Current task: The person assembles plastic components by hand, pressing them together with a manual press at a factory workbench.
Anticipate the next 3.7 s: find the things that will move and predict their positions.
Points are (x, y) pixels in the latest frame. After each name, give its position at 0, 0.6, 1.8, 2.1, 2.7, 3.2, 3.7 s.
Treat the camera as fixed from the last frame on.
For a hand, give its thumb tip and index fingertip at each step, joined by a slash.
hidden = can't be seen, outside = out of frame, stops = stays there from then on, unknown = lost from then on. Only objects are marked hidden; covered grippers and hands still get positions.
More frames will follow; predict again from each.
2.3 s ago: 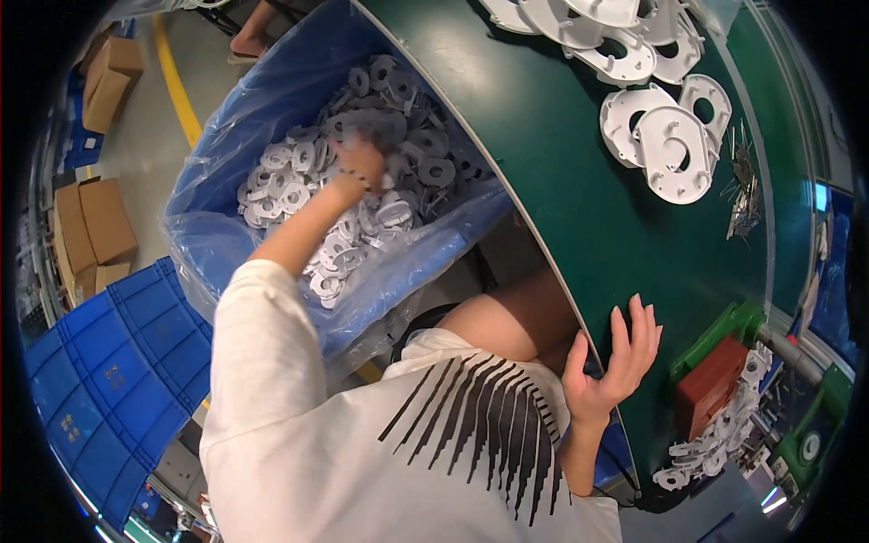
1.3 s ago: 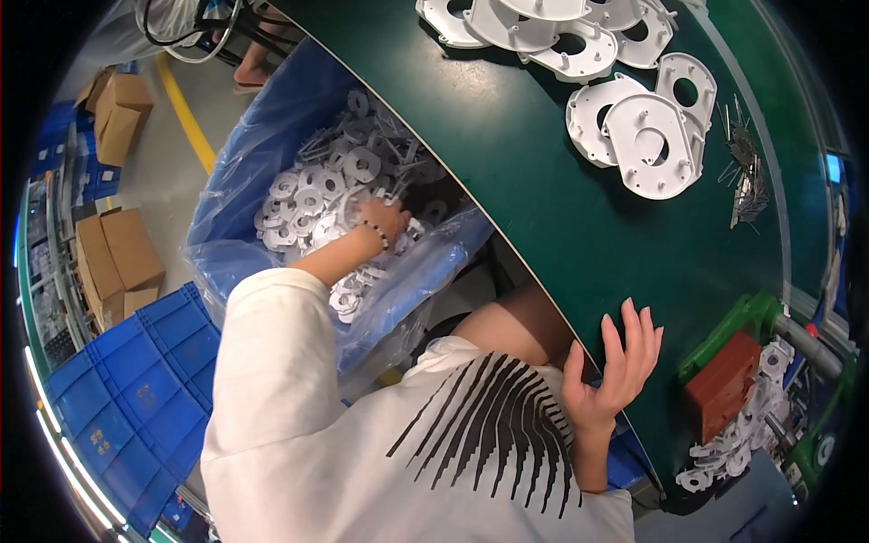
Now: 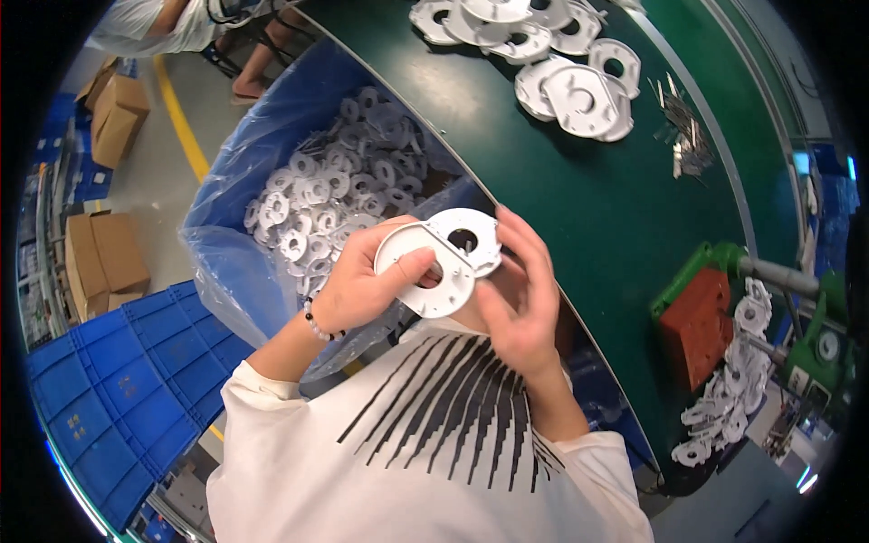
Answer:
white plastic plate with metal pin: (466, 240) (521, 310) (519, 292) (529, 298) (537, 331) (527, 380) (634, 378)
white plastic plate with metal pin: (424, 270) (448, 289) (445, 265) (447, 271) (454, 307) (452, 348) (464, 319)
left hand: (431, 254)/(442, 246) (449, 262)/(485, 255) (428, 232)/(458, 241) (433, 236)/(460, 247) (431, 252)/(433, 307) (418, 316)/(452, 341) (429, 286)/(448, 342)
right hand: (478, 282)/(502, 230) (493, 316)/(529, 295) (518, 332)/(553, 276) (534, 330)/(556, 287) (500, 346)/(552, 308) (500, 370)/(552, 356) (635, 380)/(679, 363)

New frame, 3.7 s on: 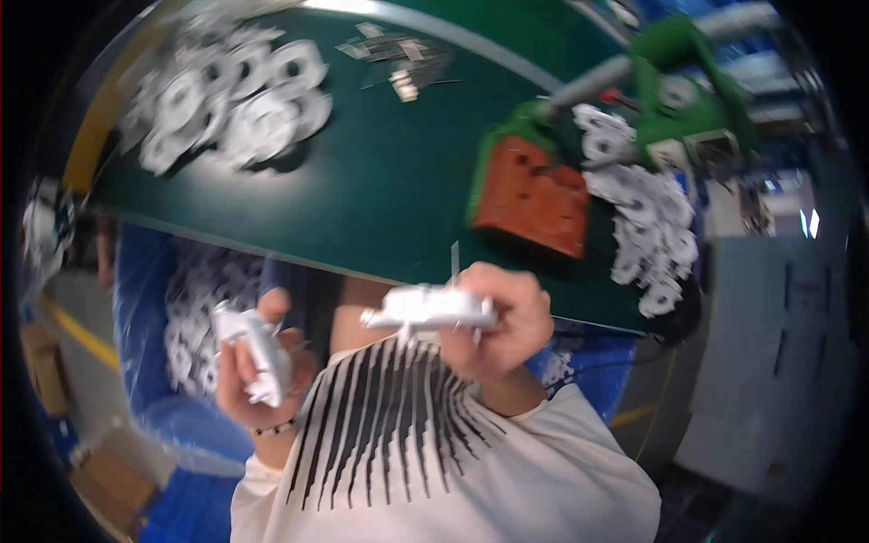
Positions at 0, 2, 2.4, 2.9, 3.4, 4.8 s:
white plastic plate with metal pin: (432, 310) (551, 207) (551, 207) (551, 207) (551, 207) (604, 235)
white plastic plate with metal pin: (254, 353) (373, 194) (382, 194) (384, 194) (383, 201) (395, 184)
metal press lever with red knob: (622, 102) (798, 243) (691, 247) (689, 257) (806, 110) hidden
left hand: (215, 345)/(251, 376) (363, 187)/(381, 204) (372, 186)/(385, 203) (374, 187)/(386, 203) (379, 192)/(391, 205) (388, 177)/(402, 187)

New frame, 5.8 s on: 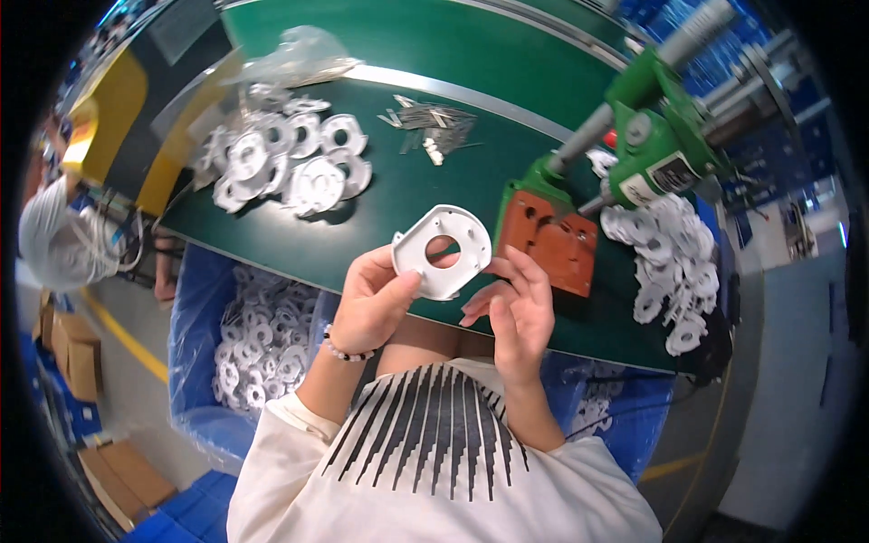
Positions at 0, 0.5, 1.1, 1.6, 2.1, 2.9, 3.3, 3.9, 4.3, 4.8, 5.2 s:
white plastic plate with metal pin: (443, 251) (556, 254) (554, 250) (552, 245) (552, 245) (555, 242) (559, 231) (252, 302) (234, 376) hidden hidden
metal press lever with red knob: (612, 140) hidden hidden hidden (737, 273) (763, 276) hidden hidden hidden hidden hidden
left hand: (412, 275)/(434, 242) (551, 272)/(546, 213) (552, 250)/(556, 216) (556, 249)/(545, 184) (534, 240)/(536, 186) (531, 240)/(538, 203) (565, 223)/(563, 201) (246, 300)/(237, 299) (241, 363)/(227, 386) (279, 319)/(273, 316) (266, 405)/(260, 416)
right hand: (491, 297)/(506, 257) (571, 252)/(576, 238) (581, 247)/(599, 229) (678, 130)/(665, 117) (750, 417)/(747, 415) (772, 342)/(782, 310) (700, 82)/(677, 75) (482, 313)/(506, 265) (393, 292)/(373, 250) (391, 290)/(373, 248) unknown

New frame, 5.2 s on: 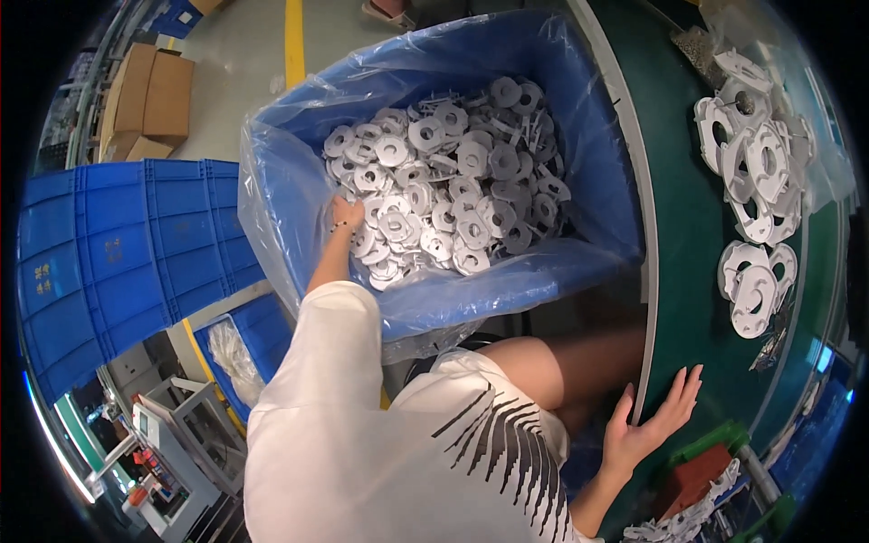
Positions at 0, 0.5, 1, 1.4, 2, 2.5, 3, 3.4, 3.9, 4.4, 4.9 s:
white plastic plate with metal pin: hidden hidden hidden (395, 222) (640, 461) (711, 474) (695, 522) (687, 524) (691, 538) outside outside
white plastic plate with center hole: hidden hidden hidden hidden hidden (678, 407) (676, 397) (675, 397) (708, 478) (700, 509) (680, 532)
white plastic plate with center hole: hidden hidden hidden hidden (710, 449) (724, 409) (740, 384) stops
left hand: (359, 195)/(339, 191) (372, 200)/(362, 208) (403, 226)/(401, 232) (391, 217)/(391, 204) (658, 448)/(681, 431) (703, 418)/(710, 402) (696, 406)/(701, 395) (694, 404)/(699, 393) (696, 498)/(739, 483) (672, 540)/(742, 497) (651, 542)/outside

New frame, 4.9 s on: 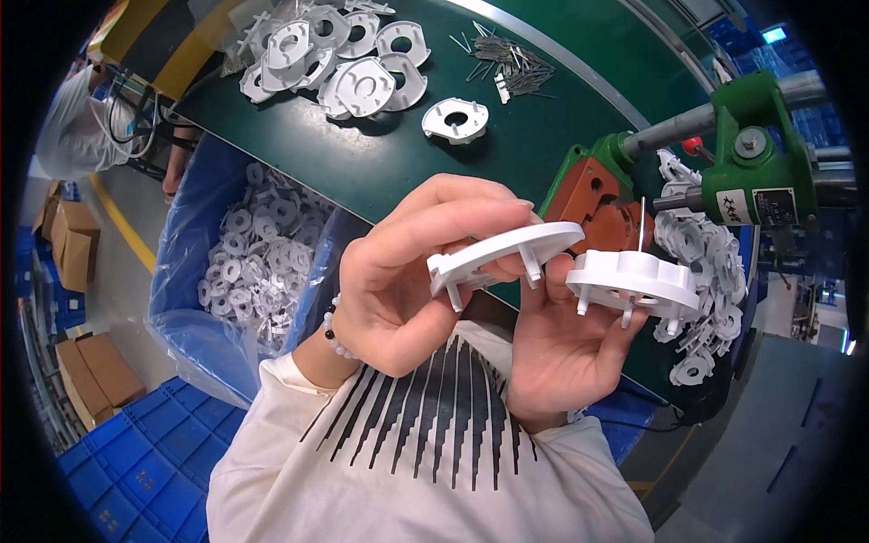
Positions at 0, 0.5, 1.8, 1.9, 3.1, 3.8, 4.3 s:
white plastic plate with metal pin: (633, 284) (640, 285) (663, 317) (662, 316) (497, 207) stops
white plastic plate with center hole: (505, 258) (519, 279) (536, 343) (535, 342) (473, 173) stops
white plastic plate with center hole: (364, 87) (364, 87) (364, 87) (364, 87) (364, 89) (350, 118) (387, 148)
left hand: (431, 303)/(515, 211) (472, 308)/(544, 249) (525, 344)/(560, 330) (523, 345)/(559, 328) (380, 110)/(355, 65) (367, 116)/(358, 94) (386, 172)/(400, 130)
right hand: (642, 339)/(641, 264) (651, 331)/(643, 260) (638, 349)/(630, 320) (638, 349)/(631, 320) (524, 221)/(513, 196) stops

